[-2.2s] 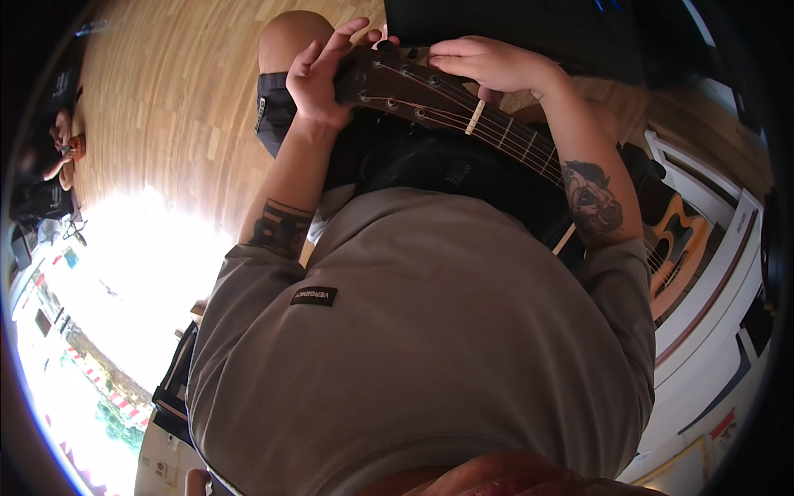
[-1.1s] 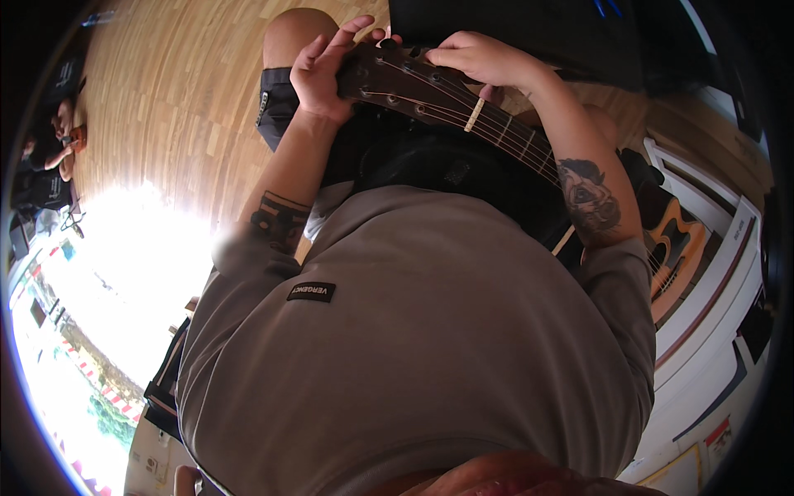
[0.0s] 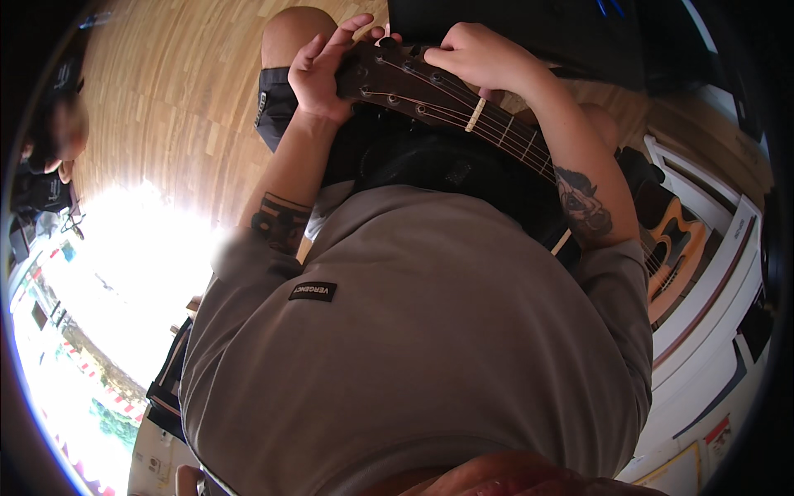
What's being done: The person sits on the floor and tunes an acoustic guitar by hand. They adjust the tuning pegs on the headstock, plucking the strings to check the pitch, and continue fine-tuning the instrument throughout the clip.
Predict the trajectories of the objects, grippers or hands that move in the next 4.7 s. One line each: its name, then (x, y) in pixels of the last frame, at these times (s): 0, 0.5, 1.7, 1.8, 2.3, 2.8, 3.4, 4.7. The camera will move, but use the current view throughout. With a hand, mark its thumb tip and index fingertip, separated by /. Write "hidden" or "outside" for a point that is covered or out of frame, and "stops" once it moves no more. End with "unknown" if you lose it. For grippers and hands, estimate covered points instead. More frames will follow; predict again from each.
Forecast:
right hand: (427, 51)/(456, 72) (430, 54)/(451, 74) (456, 54)/(438, 52) (453, 51)/(442, 52) (441, 47)/(445, 52) (442, 56)/(444, 57) (442, 61)/(435, 59) (437, 53)/(438, 57)

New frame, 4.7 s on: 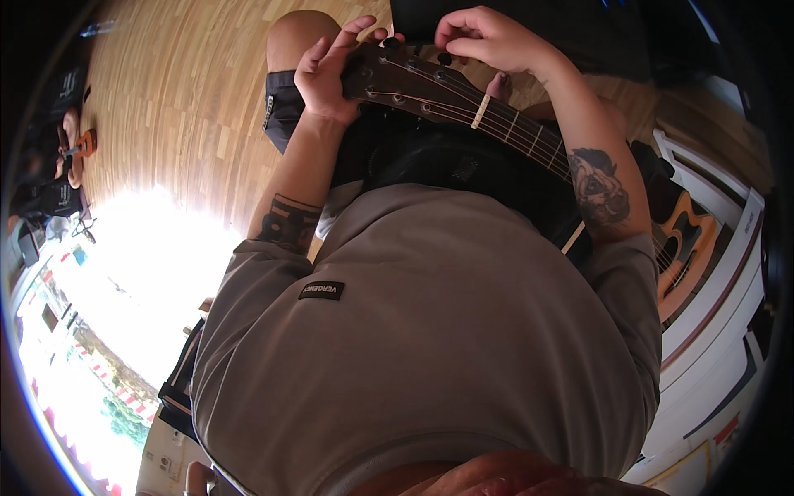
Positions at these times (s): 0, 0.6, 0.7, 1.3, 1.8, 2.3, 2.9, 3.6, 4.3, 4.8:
right hand: (441, 51)/(442, 55) (440, 63)/(442, 69) (450, 62)/(436, 58) (434, 55)/(449, 62) (461, 49)/(446, 46) (453, 60)/(439, 55) (454, 58)/(443, 61) (447, 58)/(437, 58) (464, 51)/(457, 56) (455, 58)/(434, 53)

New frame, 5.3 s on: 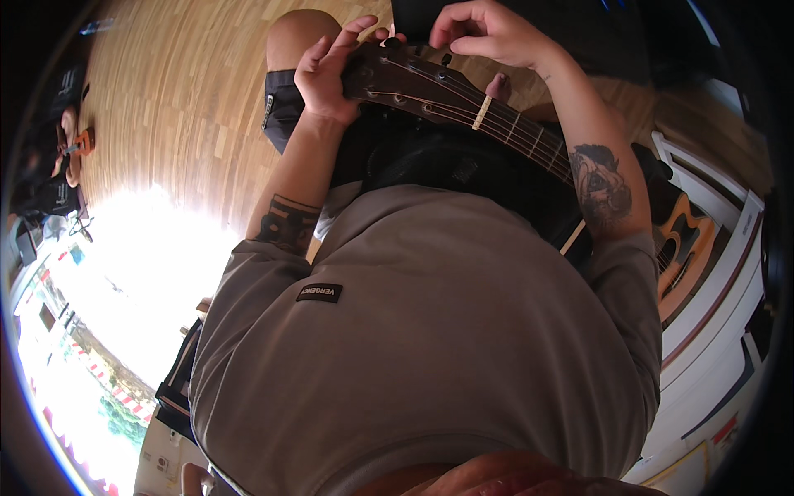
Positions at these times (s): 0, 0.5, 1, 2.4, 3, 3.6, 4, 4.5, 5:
right hand: (452, 51)/(447, 53) (448, 59)/(431, 50) (454, 53)/(438, 47) (439, 63)/(437, 64) (437, 62)/(439, 64) (426, 59)/(451, 72) (429, 45)/(446, 54) (450, 61)/(436, 58) (457, 53)/(449, 57)

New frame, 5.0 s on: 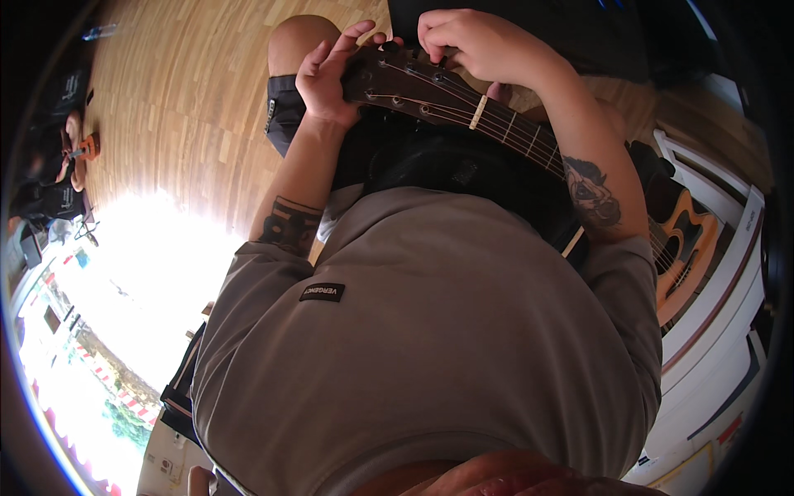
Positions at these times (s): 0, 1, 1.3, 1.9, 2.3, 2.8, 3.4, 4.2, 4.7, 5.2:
right hand: (456, 56)/(447, 59) (434, 61)/(441, 70) (447, 61)/(435, 59) (424, 59)/(441, 69) (440, 59)/(434, 57) (436, 64)/(438, 67) (453, 53)/(444, 58) (438, 62)/(430, 59) (453, 58)/(442, 60) (429, 55)/(443, 57)

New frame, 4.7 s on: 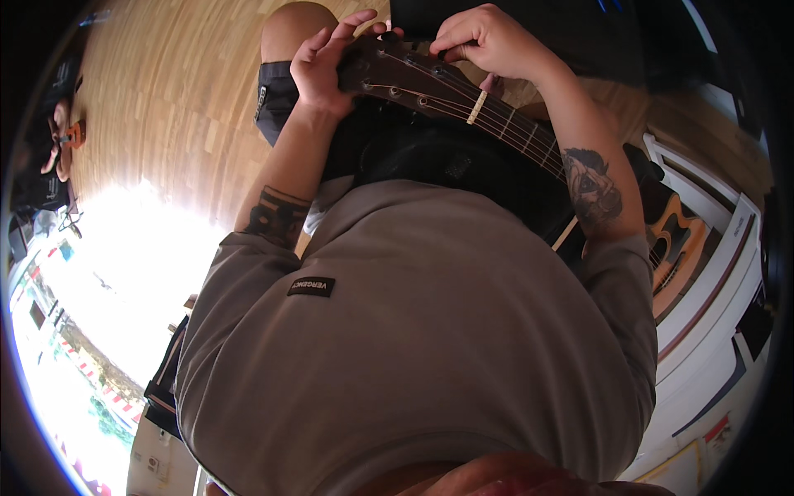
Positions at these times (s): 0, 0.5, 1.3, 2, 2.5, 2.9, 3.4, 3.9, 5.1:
right hand: (452, 52)/(441, 53) (428, 48)/(440, 50) (446, 58)/(432, 54) (424, 59)/(428, 67) (424, 54)/(448, 70) (429, 52)/(457, 74) (433, 51)/(444, 69) (444, 57)/(433, 56) (433, 48)/(447, 64)

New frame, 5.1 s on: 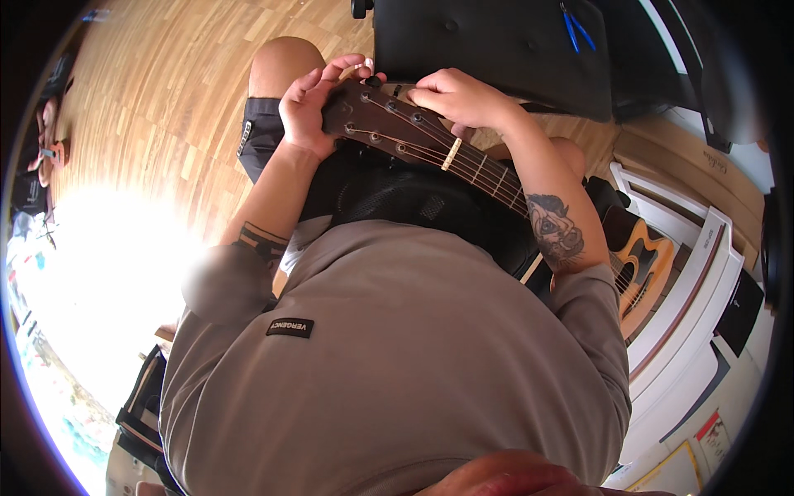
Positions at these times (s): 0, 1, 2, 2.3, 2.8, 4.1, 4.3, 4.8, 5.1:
right hand: (411, 93)/(422, 108) (437, 108)/(414, 103) (432, 102)/(420, 101) (417, 90)/(418, 102) (406, 93)/(432, 119) (426, 102)/(413, 99) (436, 100)/(419, 99) (415, 98)/(429, 108) (408, 98)/(428, 114)

